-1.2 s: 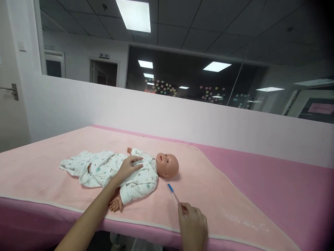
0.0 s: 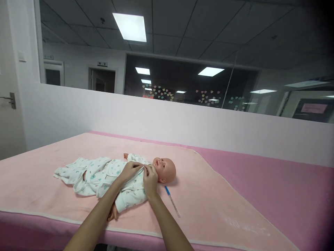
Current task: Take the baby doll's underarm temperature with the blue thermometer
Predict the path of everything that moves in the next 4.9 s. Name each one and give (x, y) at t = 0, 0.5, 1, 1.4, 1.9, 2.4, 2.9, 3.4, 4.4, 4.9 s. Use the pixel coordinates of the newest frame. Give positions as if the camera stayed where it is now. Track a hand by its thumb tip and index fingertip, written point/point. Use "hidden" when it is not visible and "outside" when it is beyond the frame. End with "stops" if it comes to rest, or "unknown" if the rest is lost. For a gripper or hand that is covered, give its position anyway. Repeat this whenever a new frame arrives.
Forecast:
left hand: (143, 166)/(146, 166) (144, 169)/(146, 165) (142, 168)/(146, 167) (143, 169)/(147, 168) (142, 169)/(147, 164) (142, 169)/(147, 165) (142, 169)/(144, 165) (136, 166)/(139, 165) (133, 174)/(135, 170) (132, 174)/(134, 171)
right hand: (146, 167)/(142, 165) (147, 168)/(142, 166) (146, 167)/(142, 166) (146, 168)/(143, 166) (146, 168)/(142, 166) (146, 168)/(142, 167) (147, 168)/(142, 166) (147, 168)/(143, 165) (138, 169)/(136, 171) (138, 170)/(136, 171)

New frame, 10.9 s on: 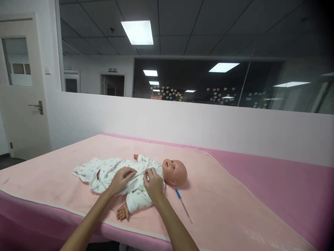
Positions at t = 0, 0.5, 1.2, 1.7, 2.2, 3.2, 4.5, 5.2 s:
blue-capped thermometer: (184, 206) (184, 206) (184, 206) (184, 206) (184, 206) (184, 206) (169, 186) (179, 173)
left hand: (134, 172)/(136, 173) (132, 175)/(134, 172) (130, 175)/(130, 176) (129, 178)/(132, 178) (131, 174)/(132, 177) (123, 168)/(122, 167) (141, 166)/(139, 169) (130, 165)/(131, 167)
right hand: (147, 174)/(146, 174) (135, 174)/(133, 171) (135, 172)/(134, 174) (138, 169)/(137, 172) (139, 169)/(137, 172) (136, 174)/(134, 175) (179, 187)/(178, 197) (188, 151)/(196, 176)

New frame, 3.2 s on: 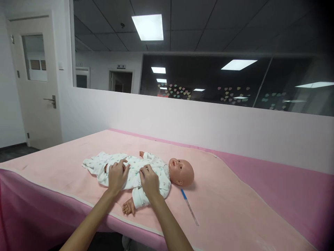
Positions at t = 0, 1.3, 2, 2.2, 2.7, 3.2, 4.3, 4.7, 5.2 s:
blue-capped thermometer: (190, 207) (177, 187) (192, 175) (200, 161) (158, 173) (195, 212) (191, 208) stops
left hand: (130, 165)/(129, 163) (148, 164)/(146, 166) (137, 162)/(137, 164) (136, 162)/(137, 164) (136, 161)/(136, 164) (140, 156)/(140, 159) (159, 165)/(161, 166) (156, 166)/(160, 165) (145, 164)/(150, 164)
right hand: (142, 171)/(140, 172) (188, 188)/(186, 199) (202, 151)/(211, 179) (201, 152)/(209, 180) (190, 160)/(193, 186) (203, 210)/(200, 215) (160, 168)/(158, 163) (162, 166)/(159, 163) (162, 167)/(159, 166)

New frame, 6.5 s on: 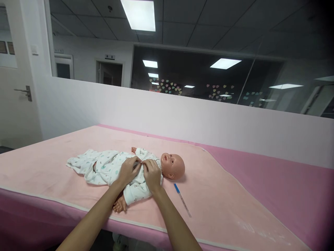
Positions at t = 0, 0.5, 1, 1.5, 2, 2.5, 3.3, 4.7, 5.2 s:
left hand: (140, 163)/(141, 162) (141, 162)/(142, 162) (141, 164)/(144, 162) (140, 163)/(143, 162) (140, 162)/(142, 163) (141, 161)/(143, 162) (141, 162)/(141, 161) (131, 167)/(132, 166) (131, 166)/(130, 165)

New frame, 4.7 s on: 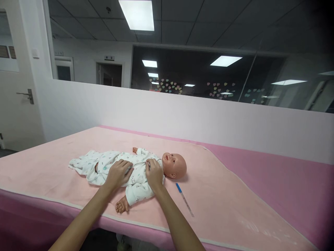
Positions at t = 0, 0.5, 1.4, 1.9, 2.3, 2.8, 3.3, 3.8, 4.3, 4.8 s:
blue-capped thermometer: (185, 199) (185, 199) (185, 199) (186, 199) (153, 161) hidden hidden hidden hidden hidden
left hand: (133, 168)/(134, 166) (132, 166)/(132, 166) (146, 155)/(148, 154) (146, 156)/(148, 159) (141, 153)/(145, 153) (140, 150)/(142, 150) (145, 154)/(152, 152) (146, 152)/(149, 152) (140, 157)/(144, 151) (143, 157)/(145, 152)
right hand: (149, 162)/(146, 162) (148, 163)/(146, 162) (163, 163)/(161, 160) (200, 207)/(197, 209) (159, 163)/(155, 165) (154, 159)/(150, 160) (154, 160)/(151, 158) (155, 160)/(151, 160) (155, 159)/(151, 159) (177, 149)/(174, 151)

